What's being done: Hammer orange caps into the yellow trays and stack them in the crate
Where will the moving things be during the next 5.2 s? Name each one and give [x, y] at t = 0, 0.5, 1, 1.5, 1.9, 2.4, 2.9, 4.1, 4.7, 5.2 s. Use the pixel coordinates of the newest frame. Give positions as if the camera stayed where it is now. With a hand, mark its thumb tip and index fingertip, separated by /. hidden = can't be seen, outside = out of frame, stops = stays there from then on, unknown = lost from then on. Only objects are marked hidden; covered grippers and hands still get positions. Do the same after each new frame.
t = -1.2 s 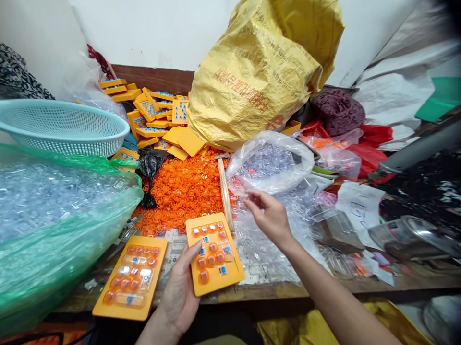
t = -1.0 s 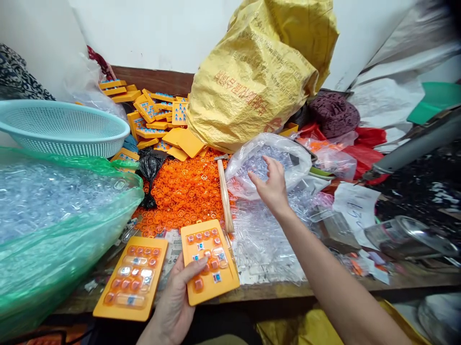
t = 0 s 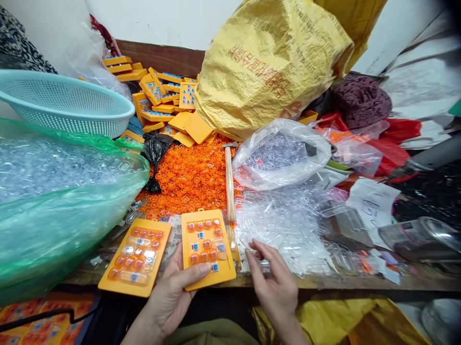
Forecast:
yellow tray with orange caps: [207, 247] [213, 257] [215, 261] [211, 249] [212, 249] [207, 267] [212, 263] [221, 258] [214, 252] [212, 239]
left hand: [210, 259]/[200, 231] [201, 240]/[204, 229] [203, 244]/[203, 234] [194, 233]/[197, 224] [195, 237]/[204, 230] [206, 254]/[203, 240] [196, 241]/[207, 235] [210, 244]/[213, 230] [205, 243]/[202, 230] [212, 257]/[203, 224]
right hand: [253, 255]/[250, 242] [219, 247]/[208, 251] [213, 248]/[227, 216] [234, 187]/[234, 184] [232, 187]/[231, 183] [88, 187]/[90, 177] [92, 172]/[76, 164] [226, 253]/[230, 225] [261, 219]/[258, 212] [267, 226]/[258, 217]

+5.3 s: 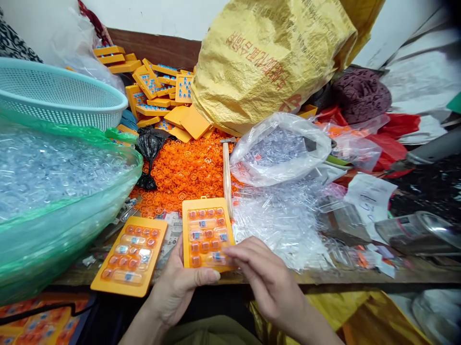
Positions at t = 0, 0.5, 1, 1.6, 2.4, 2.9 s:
yellow tray with orange caps: [208, 235] [205, 236] [198, 241] [131, 258] outside hidden
yellow tray with orange caps: [131, 255] [131, 255] [131, 255] [123, 293] outside hidden
left hand: [221, 271]/[203, 221] [220, 260]/[202, 230] [207, 266]/[189, 231] [111, 256]/[109, 236] unknown
right hand: [240, 258]/[223, 253] [234, 260]/[229, 248] [211, 260]/[212, 238] [145, 273]/[164, 236] unknown

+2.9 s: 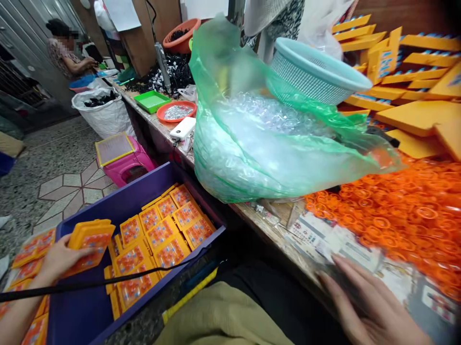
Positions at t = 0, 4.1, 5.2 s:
left hand: [95, 244]/[88, 239] outside/[368, 203] unknown
right hand: [330, 285]/[332, 257] outside outside

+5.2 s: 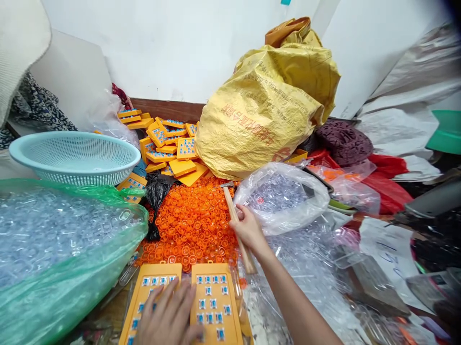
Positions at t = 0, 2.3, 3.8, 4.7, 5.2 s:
wooden-handled hammer: [237, 225] hidden [245, 309] [265, 309] [261, 298]

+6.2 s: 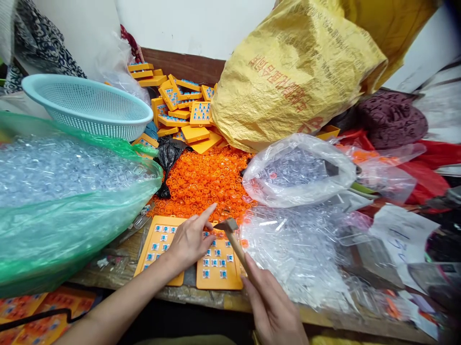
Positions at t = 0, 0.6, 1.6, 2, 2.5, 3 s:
wooden-handled hammer: [241, 253] [239, 256] [249, 256] [253, 257] [233, 256] [236, 252]
left hand: [212, 235]/[215, 205] [210, 234]/[215, 205] [210, 223]/[215, 212] [206, 227]/[211, 229] [205, 234]/[214, 228] [202, 234]/[210, 208]

